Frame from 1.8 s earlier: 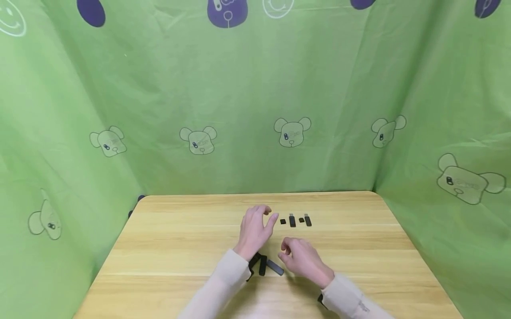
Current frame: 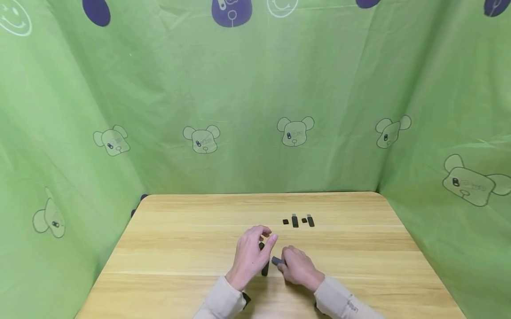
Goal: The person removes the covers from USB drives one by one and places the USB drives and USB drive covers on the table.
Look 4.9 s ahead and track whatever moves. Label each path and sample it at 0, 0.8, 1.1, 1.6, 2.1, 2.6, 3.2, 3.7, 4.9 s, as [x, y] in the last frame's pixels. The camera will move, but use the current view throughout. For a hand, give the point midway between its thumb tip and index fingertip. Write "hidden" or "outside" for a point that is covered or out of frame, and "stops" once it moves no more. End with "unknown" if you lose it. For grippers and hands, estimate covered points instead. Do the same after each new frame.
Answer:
gray USB drive: [279, 262] [281, 235] [280, 233] [279, 235] [277, 236] [272, 239] [273, 239] [273, 237] [285, 241]
gray USB drive cover: [275, 260] [276, 232] [275, 230] hidden hidden hidden hidden hidden hidden
left hand: [286, 233] [282, 229] [283, 228] [284, 229] [283, 230] [282, 231] [283, 231] [283, 229] [255, 204]
right hand: [293, 263] [294, 237] [293, 235] [289, 236] [286, 236] [283, 241] [284, 242] [285, 240] [297, 241]

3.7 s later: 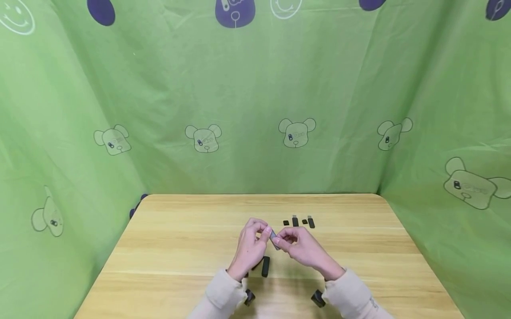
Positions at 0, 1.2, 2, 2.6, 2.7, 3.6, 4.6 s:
gray USB drive: [274, 238] [287, 242] [293, 209] [287, 206] [286, 207] [279, 219] [279, 223]
left hand: [284, 231] [256, 204] [267, 217] [271, 220] [271, 220] [267, 223] [271, 222]
right hand: [286, 241] [299, 242] [305, 213] [300, 212] [299, 213] [290, 224] [292, 229]

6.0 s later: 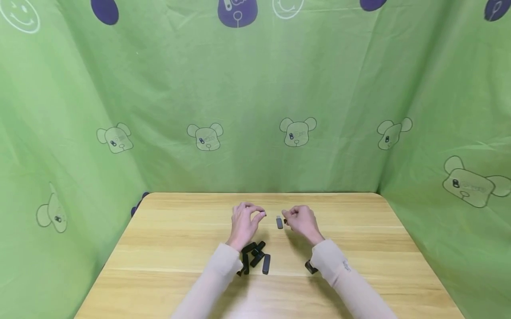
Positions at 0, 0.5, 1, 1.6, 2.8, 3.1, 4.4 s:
gray USB drive cover: [264, 214] [269, 210] [271, 214] [271, 222] stops
left hand: [277, 211] [282, 210] [285, 214] [285, 220] [285, 221] [283, 213] [276, 215]
right hand: [296, 214] [293, 221] [292, 239] [287, 252] [285, 264] [287, 261] [286, 247]

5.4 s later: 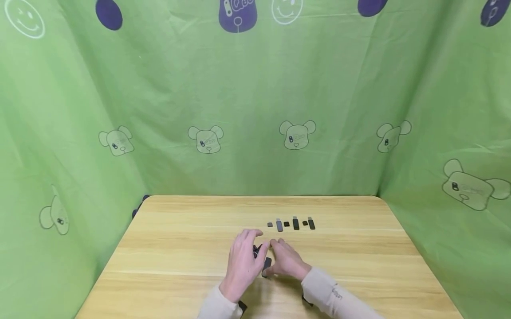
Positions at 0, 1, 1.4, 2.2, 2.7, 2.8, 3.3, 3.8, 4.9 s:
black USB drive: [267, 267] [269, 263] [269, 262] [269, 244] [267, 246] [266, 245] hidden hidden [265, 242]
black USB drive cover: [268, 261] [271, 258] [271, 256] [272, 236] [268, 237] [267, 237] hidden hidden hidden
right hand: [278, 259] [278, 265] [281, 265] [280, 242] [277, 244] [277, 244] [274, 246] [274, 244] [277, 250]

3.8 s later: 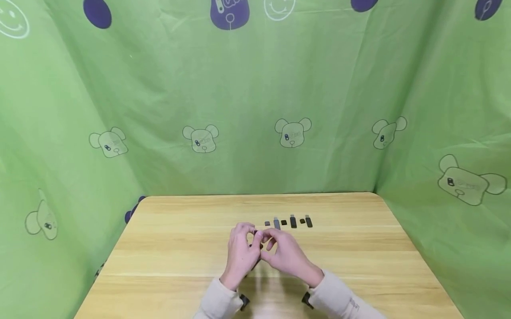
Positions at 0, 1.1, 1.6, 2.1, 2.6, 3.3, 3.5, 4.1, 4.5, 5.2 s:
black USB drive: hidden [260, 242] [263, 245] [276, 260] [277, 230] [273, 226] [273, 225] [265, 219] [264, 219] [259, 223]
left hand: [274, 233] [273, 232] [275, 232] [221, 205] [242, 221] [249, 230] [248, 231] [247, 231] [247, 230] [252, 231]
right hand: [270, 244] [273, 249] [277, 251] [289, 266] [291, 237] [285, 221] [284, 220] [277, 215] [277, 213] [272, 218]

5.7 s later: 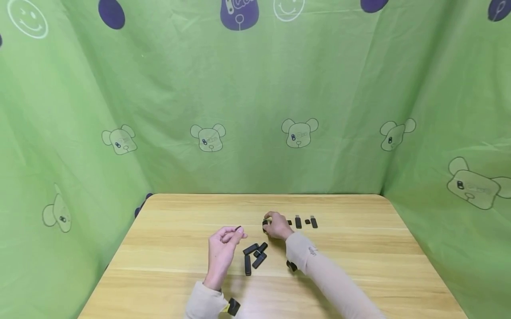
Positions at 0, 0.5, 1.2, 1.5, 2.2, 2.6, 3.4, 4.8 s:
black USB drive cover: [238, 228] [238, 229] [239, 229] [241, 230] [250, 224] [253, 221] stops
left hand: [255, 228] [255, 229] [253, 228] [256, 229] [264, 223] [266, 220] stops
right hand: [276, 220] [276, 222] [276, 222] [277, 222] [288, 204] [290, 205] [289, 218] [287, 250]

